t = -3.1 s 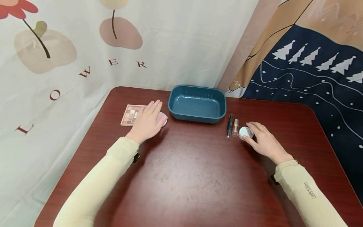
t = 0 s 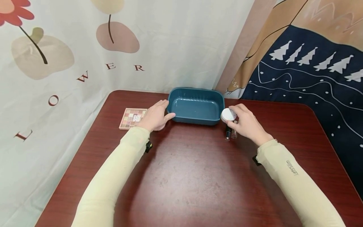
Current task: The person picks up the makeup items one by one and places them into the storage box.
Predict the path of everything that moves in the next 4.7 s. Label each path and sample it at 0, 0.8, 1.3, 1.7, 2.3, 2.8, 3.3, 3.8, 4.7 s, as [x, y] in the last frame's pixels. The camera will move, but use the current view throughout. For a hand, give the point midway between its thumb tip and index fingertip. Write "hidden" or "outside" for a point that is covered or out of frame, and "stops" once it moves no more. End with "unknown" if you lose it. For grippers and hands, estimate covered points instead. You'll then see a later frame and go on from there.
small round silver-lidded jar: [229, 115] [218, 109] [213, 110] [211, 113] stops
right hand: [223, 114] [212, 108] [207, 110] [206, 113] [206, 113] [207, 115] [210, 113] [216, 112] [230, 120]

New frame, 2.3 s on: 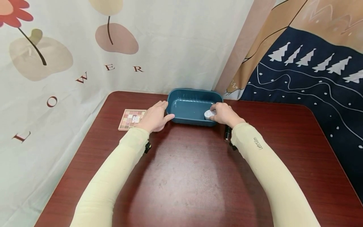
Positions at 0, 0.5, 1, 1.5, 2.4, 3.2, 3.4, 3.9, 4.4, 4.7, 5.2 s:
right hand: [205, 114] [206, 115] [210, 114] [215, 113] [229, 121] [230, 127] [230, 128] [229, 129] [231, 131] stops

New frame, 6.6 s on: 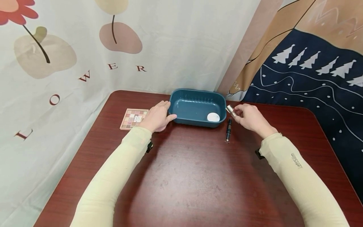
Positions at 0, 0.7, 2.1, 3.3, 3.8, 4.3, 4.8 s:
rose-gold lipstick tube: [233, 112] [220, 107] [210, 109] [209, 112] stops
right hand: [230, 114] [219, 108] [209, 109] [208, 111] [208, 112] [210, 112] [217, 107]

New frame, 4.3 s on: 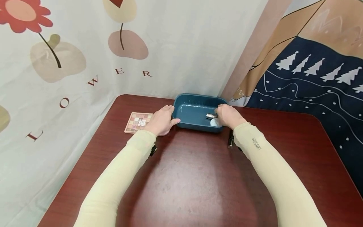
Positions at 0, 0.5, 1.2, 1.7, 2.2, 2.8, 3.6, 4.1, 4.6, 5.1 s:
black makeup pen: [231, 139] [231, 139] [231, 139] [231, 139] [231, 139] [230, 134] [233, 136] [235, 134] [235, 127] [236, 118]
right hand: [213, 117] [220, 111] [231, 110] [234, 120] [233, 125] [228, 130] [229, 131] [230, 131] [231, 127] [233, 120]

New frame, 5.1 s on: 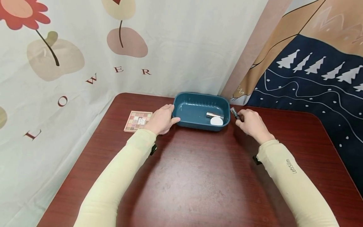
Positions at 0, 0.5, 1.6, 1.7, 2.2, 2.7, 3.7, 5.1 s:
black makeup pen: [238, 117] [233, 113] [219, 108] [218, 107] [214, 107] [213, 110] [211, 111] [209, 113]
right hand: [233, 119] [229, 116] [216, 108] [215, 107] [210, 106] [209, 107] [207, 110] [209, 112]

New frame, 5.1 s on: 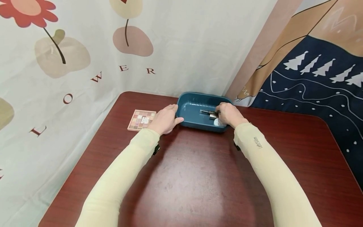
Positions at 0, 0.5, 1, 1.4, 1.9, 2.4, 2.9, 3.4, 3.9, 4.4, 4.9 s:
right hand: [213, 112] [220, 112] [227, 111] [229, 116] [226, 123] stops

